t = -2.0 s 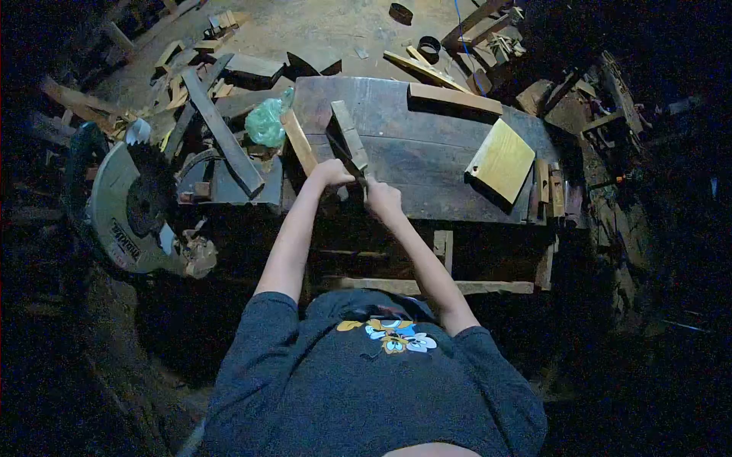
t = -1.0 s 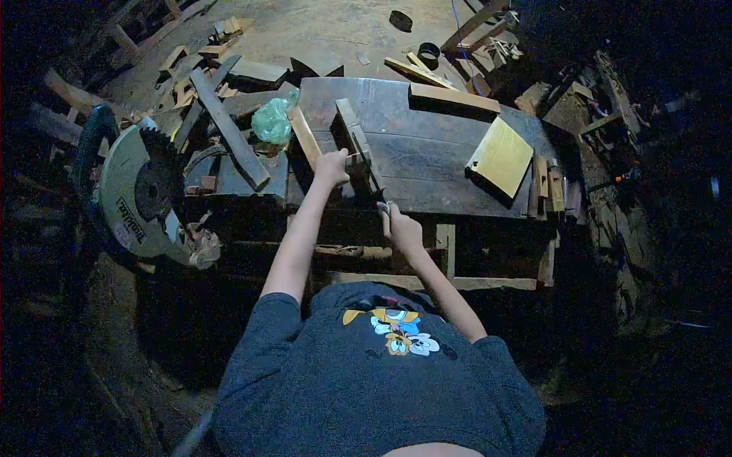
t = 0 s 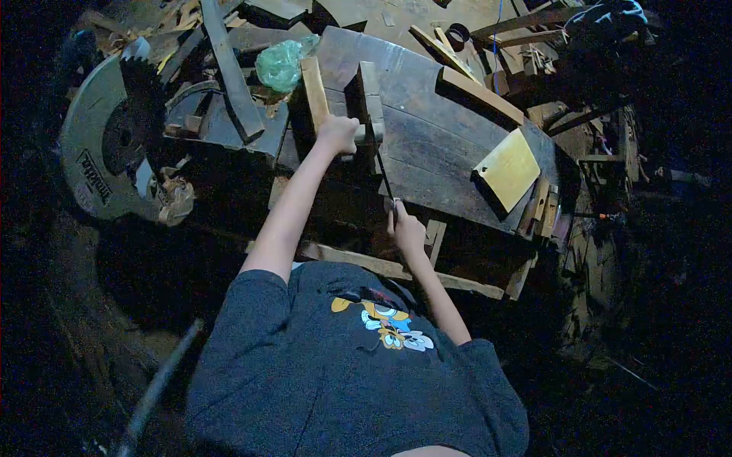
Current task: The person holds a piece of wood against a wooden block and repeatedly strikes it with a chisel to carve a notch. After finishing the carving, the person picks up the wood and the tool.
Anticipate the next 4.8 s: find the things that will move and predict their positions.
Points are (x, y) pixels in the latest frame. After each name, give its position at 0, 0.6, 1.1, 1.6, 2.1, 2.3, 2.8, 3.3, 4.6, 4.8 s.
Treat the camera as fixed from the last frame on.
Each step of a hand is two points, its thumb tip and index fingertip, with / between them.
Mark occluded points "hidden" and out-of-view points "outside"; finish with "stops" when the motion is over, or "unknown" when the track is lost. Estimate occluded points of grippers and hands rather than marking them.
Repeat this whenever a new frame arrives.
small hand saw: (384, 181) (385, 176) (386, 167) (376, 139) (378, 148) (381, 158) (369, 127) (371, 131) (382, 177) (375, 154)
short wooden workpiece: (364, 134) (367, 126) (365, 121) (366, 119) (366, 115) (367, 115) (363, 115) (362, 113) (361, 130) (363, 130)
left hand: (350, 140)/(348, 128) (356, 142)/(346, 127) (356, 141)/(344, 126) (356, 141)/(343, 125) (359, 137)/(345, 113) (360, 135)/(353, 115) (345, 122)/(343, 115) (347, 123)/(345, 118) (347, 140)/(353, 121) (347, 142)/(354, 122)
right hand: (391, 213)/(396, 200) (389, 210)/(394, 199) (392, 204)/(398, 195) (381, 166)/(387, 155) (385, 174)/(392, 163) (389, 190)/(395, 180) (375, 147)/(378, 145) (375, 149)/(379, 147) (385, 202)/(390, 195) (379, 173)/(385, 171)

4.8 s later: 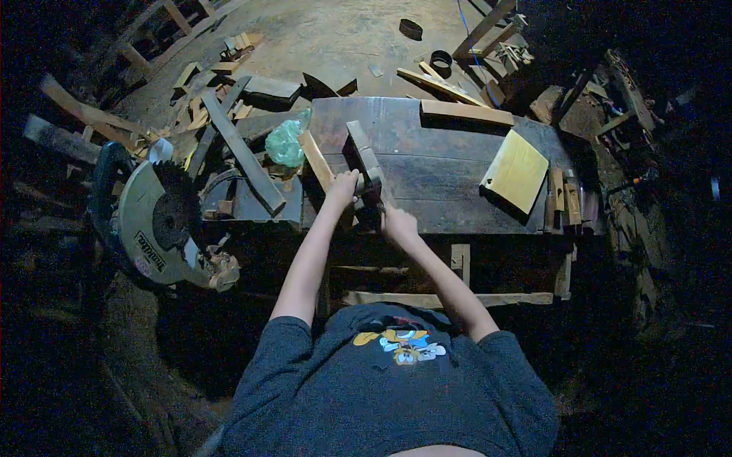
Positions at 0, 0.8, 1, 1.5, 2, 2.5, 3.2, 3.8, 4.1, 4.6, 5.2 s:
small hand saw: (375, 199) (432, 200) (382, 198) (421, 218) (464, 255) (459, 260) (383, 238) (378, 246) (381, 249) (383, 246) (381, 238)
short wooden workpiece: (364, 182) (354, 185) (340, 205) (321, 227) (350, 190) (365, 196) stops
left hand: (354, 196)/(354, 177) (354, 183)/(360, 183) (336, 199)/(359, 199) (320, 220)/(338, 223) (353, 207)/(343, 189) (353, 213)/(354, 182) (358, 208)/(352, 194) stops
right hand: (383, 214)/(389, 212) (442, 249)/(427, 250) (396, 229)/(388, 232) (427, 241)/(402, 232) (461, 269)/(452, 270) (457, 284)/(455, 283) (392, 269)/(398, 257) (387, 280)/(393, 266) (388, 283)/(393, 270) (394, 282)/(397, 271) (390, 272)/(395, 262)

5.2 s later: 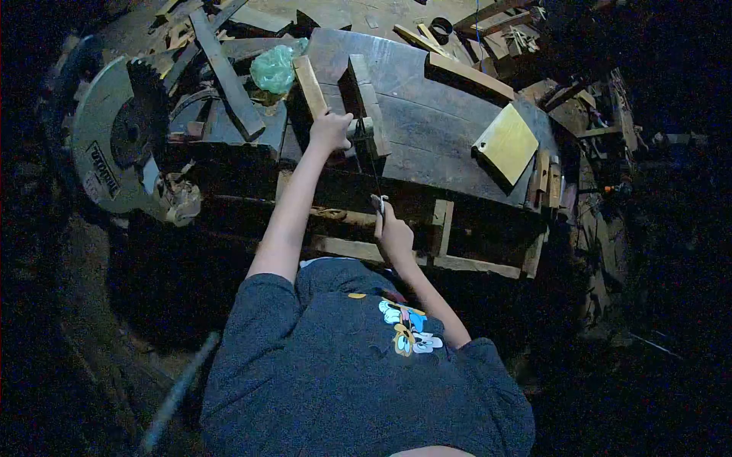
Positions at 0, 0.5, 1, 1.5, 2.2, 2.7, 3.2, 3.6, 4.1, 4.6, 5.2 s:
small hand saw: (375, 177) (367, 138) (384, 167) (387, 163) (374, 126) (375, 127) (386, 146) (379, 132) (378, 129) (380, 138) (376, 133)
short wooden workpiece: (358, 128) (359, 129) (360, 123) (368, 124) (370, 124) (369, 124) (368, 109) (369, 123) (368, 122) (369, 123) (367, 115)
left hand: (344, 141)/(345, 124) (348, 142)/(348, 125) (347, 137)/(346, 124) (356, 138)/(353, 123) (359, 141)/(357, 126) (360, 141)/(356, 123) (365, 127)/(356, 121) (363, 139)/(357, 121) (361, 139)/(357, 123) (361, 138)/(356, 120) (362, 131)/(351, 120)
right hand: (381, 215)/(386, 205) (375, 162)/(379, 162) (397, 198)/(398, 196) (394, 194)/(397, 191) (380, 152)/(384, 151) (383, 154)/(387, 155) (397, 179)/(400, 178) (384, 160)/(388, 158) (386, 154)/(391, 158) (385, 165)/(388, 165) (378, 158)/(383, 152)

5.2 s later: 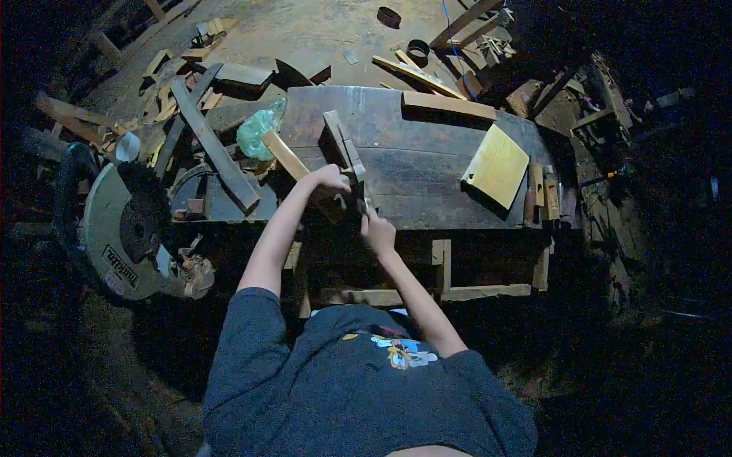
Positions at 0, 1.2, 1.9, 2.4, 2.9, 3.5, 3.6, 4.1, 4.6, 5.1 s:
small hand saw: (360, 192) (377, 228) (361, 195) (368, 214) (366, 209) (358, 192) (365, 204) stops
short wooden workpiece: (351, 173) (354, 178) (353, 182) (353, 181) (355, 182) (354, 183) (360, 192) (356, 186) stops
left hand: (348, 190)/(337, 179) (350, 196)/(343, 179) (350, 200)/(343, 181) (350, 198)/(344, 181) (349, 199)/(343, 181) (346, 200)/(341, 182) (348, 208)/(347, 187) (347, 201)/(341, 183) stops
right hand: (366, 217)/(370, 210) (388, 258)/(391, 251) (367, 220)/(373, 220) (377, 234)/(381, 232) (377, 237)/(382, 237) (368, 216)/(373, 218) (373, 231)/(378, 232) (372, 234)/(377, 233) (374, 235)/(380, 232) (371, 226)/(377, 227)

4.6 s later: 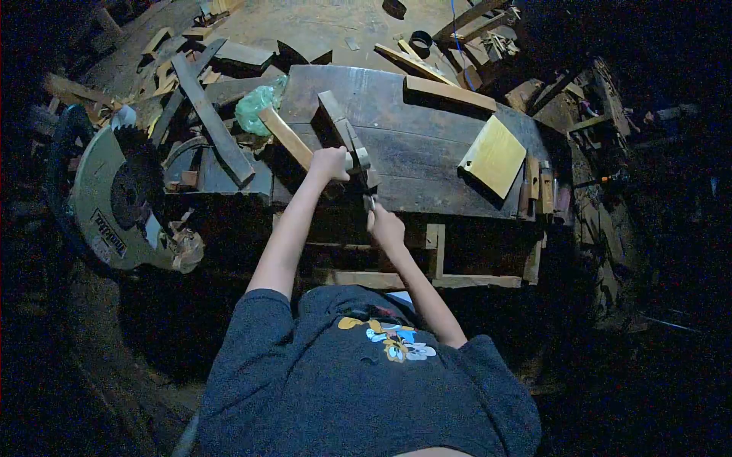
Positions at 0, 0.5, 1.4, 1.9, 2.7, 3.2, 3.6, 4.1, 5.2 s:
small hand saw: (365, 183) (362, 180) (358, 166) (359, 172) (377, 214) (375, 208) (363, 177) (358, 166) (370, 203)
right hand: (371, 212)/(376, 210) (369, 203)/(374, 205) (368, 194)/(371, 195) (368, 202)/(373, 203) (386, 247)/(388, 244) (384, 241)/(385, 236) (370, 207)/(375, 207) (363, 192)/(367, 188) (378, 236)/(382, 221)

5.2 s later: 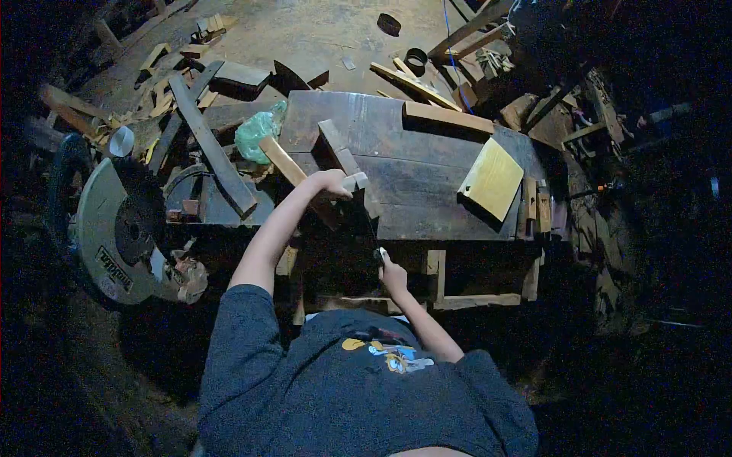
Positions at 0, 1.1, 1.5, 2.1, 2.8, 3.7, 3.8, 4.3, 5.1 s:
small hand saw: (372, 232) (360, 200) (362, 200) (372, 228) (366, 210) (376, 235) (374, 236) (369, 221) (369, 205)
right hand: (380, 264)/(384, 249) (365, 235)/(369, 219) (366, 235)/(372, 218) (377, 255)/(381, 242) (371, 239)/(377, 226) (384, 267)/(387, 256) (380, 268)/(384, 255) (375, 249)/(379, 233) (377, 234)/(381, 227)

